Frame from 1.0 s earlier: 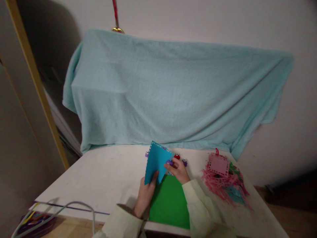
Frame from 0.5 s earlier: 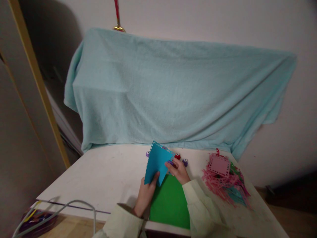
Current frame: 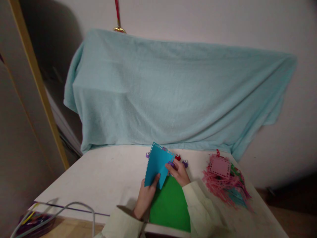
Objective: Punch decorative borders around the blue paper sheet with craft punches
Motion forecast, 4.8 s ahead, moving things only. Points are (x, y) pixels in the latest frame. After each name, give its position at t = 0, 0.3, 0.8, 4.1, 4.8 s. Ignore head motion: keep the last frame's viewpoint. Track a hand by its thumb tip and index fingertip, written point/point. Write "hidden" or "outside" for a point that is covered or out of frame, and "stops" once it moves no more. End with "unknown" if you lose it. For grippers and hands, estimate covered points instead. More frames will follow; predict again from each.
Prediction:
blue paper sheet: (158, 164) (158, 164) (156, 164) (152, 166) (155, 166)
left hand: (160, 175)/(160, 179) (160, 175)/(160, 180) (159, 174)/(156, 166) (151, 184)/(153, 173) (154, 185)/(155, 175)

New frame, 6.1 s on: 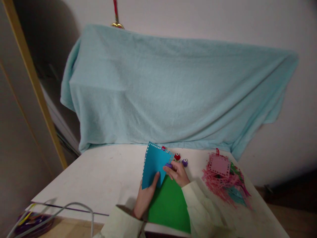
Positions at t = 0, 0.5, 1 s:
purple craft punch: (169, 166) (171, 162) (173, 160)
right hand: (165, 168)/(169, 172) (166, 164)/(166, 163) (176, 157)/(170, 162)

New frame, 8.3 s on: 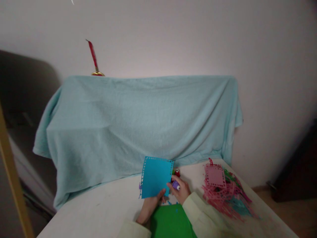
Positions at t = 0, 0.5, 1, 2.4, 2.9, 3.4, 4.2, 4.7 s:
right hand: (169, 184)/(169, 179) (168, 186)/(170, 186) (167, 186)/(169, 187) (167, 186)/(170, 189) (167, 187)/(170, 189) (171, 181)/(171, 181) (174, 182)/(175, 175) (173, 181)/(173, 177)

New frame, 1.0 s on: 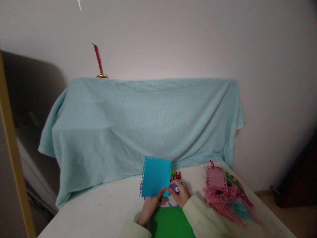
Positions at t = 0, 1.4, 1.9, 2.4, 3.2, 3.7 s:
purple craft punch: (175, 188) (175, 189) (175, 189) (178, 185) (177, 181) (176, 181)
right hand: (168, 188)/(170, 189) (167, 187)/(170, 190) (167, 188)/(171, 190) (172, 183)/(172, 183) (175, 183)/(175, 177) (173, 183)/(173, 179)

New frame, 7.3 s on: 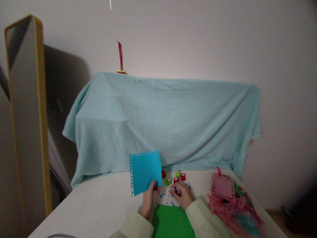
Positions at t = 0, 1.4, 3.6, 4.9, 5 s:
blue paper sheet: (146, 172) (149, 173) (143, 172) (168, 177) (170, 178)
purple craft punch: (188, 186) (188, 186) (188, 186) (186, 177) (186, 179)
right hand: (172, 191)/(172, 190) (172, 191)/(172, 190) (187, 177)/(186, 176) (185, 177)/(185, 174) (183, 178)/(183, 173)

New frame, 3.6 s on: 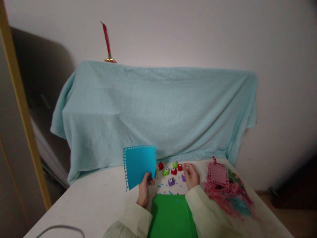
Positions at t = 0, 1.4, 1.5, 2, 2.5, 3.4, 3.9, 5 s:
blue paper sheet: (140, 165) (165, 168) (167, 169) (163, 165) (163, 166) (165, 167) (168, 171) (167, 169)
purple craft punch: (184, 177) (183, 168) (182, 169) (177, 170) (177, 170) (175, 172) (176, 175) (176, 174)
right hand: (183, 167)/(183, 167) (181, 167)/(182, 165) (180, 168)/(180, 164) (177, 172)/(176, 168) (176, 173)/(175, 169) (174, 174)/(175, 171) (172, 177)/(173, 178) (172, 175)/(174, 178)

